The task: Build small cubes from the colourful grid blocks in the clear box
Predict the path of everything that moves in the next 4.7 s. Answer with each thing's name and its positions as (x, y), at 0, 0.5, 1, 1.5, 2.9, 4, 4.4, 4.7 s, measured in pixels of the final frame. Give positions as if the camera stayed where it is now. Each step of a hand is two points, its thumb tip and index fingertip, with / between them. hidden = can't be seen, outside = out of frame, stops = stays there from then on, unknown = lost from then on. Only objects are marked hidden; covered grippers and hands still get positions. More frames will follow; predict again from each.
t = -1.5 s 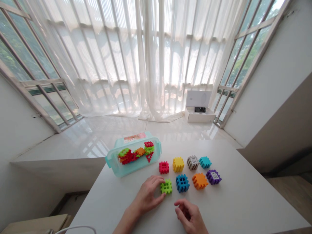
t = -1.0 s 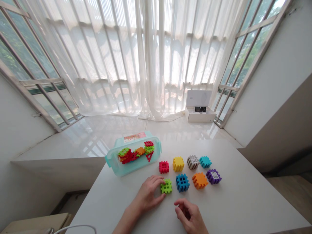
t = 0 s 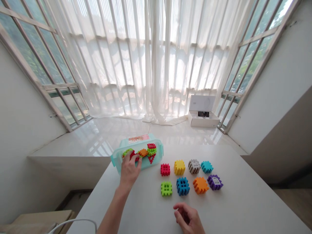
lime green grid block: (127, 153) (130, 154) (173, 207) (174, 206) (167, 187) stops
left hand: (139, 159)/(139, 157) (137, 161)/(138, 155) (169, 214)/(175, 219) (171, 215)/(174, 207) (163, 196)/(166, 190) (144, 165)/(143, 161) (138, 158)/(134, 153) (135, 160)/(137, 154)
right hand: (175, 211)/(172, 212) (176, 212)/(172, 213) (178, 209)/(176, 214) stops

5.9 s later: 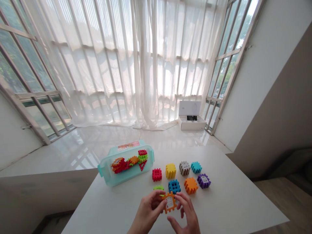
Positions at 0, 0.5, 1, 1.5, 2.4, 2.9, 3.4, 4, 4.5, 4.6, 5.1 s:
orange block with white window: (169, 202) (175, 197) (192, 183) stops
orange block with white window: (117, 162) (117, 162) (117, 162) (117, 162) (119, 161) (119, 162) (119, 161) (156, 176) (177, 196) (174, 198) (183, 190)
left hand: (168, 201)/(167, 196) (165, 188)/(165, 187) (142, 171)/(140, 171) (144, 173)/(143, 173) (130, 166)/(126, 162) (129, 167)/(126, 162) (127, 167)/(125, 163) (150, 185)/(155, 181) (173, 204)/(171, 184) (172, 197)/(171, 188) (165, 187)/(165, 183)
right hand: (170, 215)/(174, 198) (177, 206)/(180, 192) (191, 190)/(195, 181) (191, 190)/(194, 180) (194, 191)/(198, 180) (196, 190)/(198, 182) (196, 190)/(197, 183) (190, 200)/(189, 189) (183, 199)/(183, 195) (181, 201)/(180, 196) (183, 199)/(186, 189)

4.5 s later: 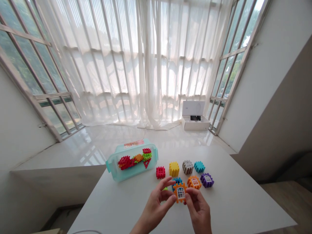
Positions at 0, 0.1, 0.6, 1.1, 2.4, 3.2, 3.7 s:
orange block with white window: (180, 192) (178, 194) (186, 187) (196, 181) stops
solid orange block: (138, 158) (138, 158) (138, 158) (138, 158) (138, 158) (138, 159) (148, 165)
left hand: (177, 199)/(174, 181) (175, 193)/(175, 185) (169, 183)/(169, 180) (143, 173)/(144, 171) (144, 175)/(146, 172) (139, 161)/(138, 159) (146, 171)/(143, 162)
right hand: (186, 196)/(186, 192) (184, 197)/(183, 192) (186, 196)/(189, 186) (196, 187)/(197, 179) (197, 188)/(199, 180) (199, 190)/(199, 183) (200, 190)/(198, 185)

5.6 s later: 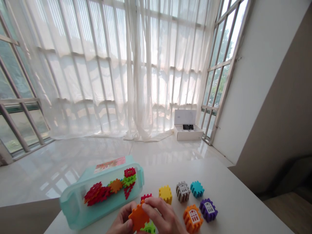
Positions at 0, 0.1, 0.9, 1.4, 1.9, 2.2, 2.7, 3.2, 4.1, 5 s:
solid orange block: (138, 218) (139, 218) (139, 215) (138, 217) (140, 214) (187, 206) (201, 212) (196, 216) (195, 216) (194, 218)
right hand: outside/(142, 208) outside/(143, 208) outside/(142, 208) outside/(141, 208) outside/(143, 207) (186, 219)/(192, 201) (201, 222)/(205, 208) (197, 226)/(200, 211) (196, 227)/(199, 210) (170, 213)/(167, 198)

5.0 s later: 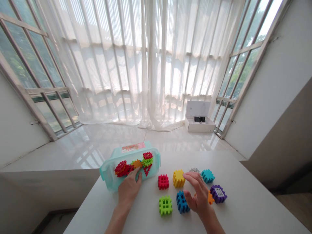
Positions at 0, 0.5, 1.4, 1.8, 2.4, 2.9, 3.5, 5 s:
solid orange block: (137, 164) (137, 164) (166, 180) (167, 185) (206, 193) (206, 195) stops
left hand: (142, 173)/(140, 169) (142, 172)/(141, 167) (163, 183)/(163, 177) (168, 191)/(168, 194) (165, 187)/(168, 185) (165, 186)/(167, 185) (165, 185)/(167, 185) (135, 172)/(128, 166)
right hand: (187, 188)/(184, 177) (186, 187)/(182, 180) (173, 190)/(170, 184) (169, 196)/(170, 181) (205, 199)/(210, 189) (207, 202)/(211, 192) (206, 203)/(210, 192) (170, 198)/(164, 191)

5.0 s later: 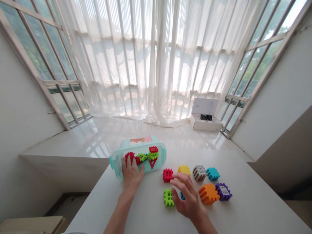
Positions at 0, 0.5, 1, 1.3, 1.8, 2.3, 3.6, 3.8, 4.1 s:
red grid block: (130, 157) (168, 171) (170, 175) (165, 168) (168, 172) stops
left hand: (141, 164)/(135, 158) (159, 175)/(162, 174) (171, 182)/(170, 175) (165, 175)/(164, 168) (167, 178)/(169, 175) (169, 179)/(171, 176) (167, 182)/(169, 175) (168, 181)/(170, 177) (168, 181)/(170, 179)
right hand: (175, 190)/(171, 183) (175, 184)/(172, 172) (176, 177)/(174, 177) (181, 174)/(181, 167) (189, 176)/(186, 171) stops

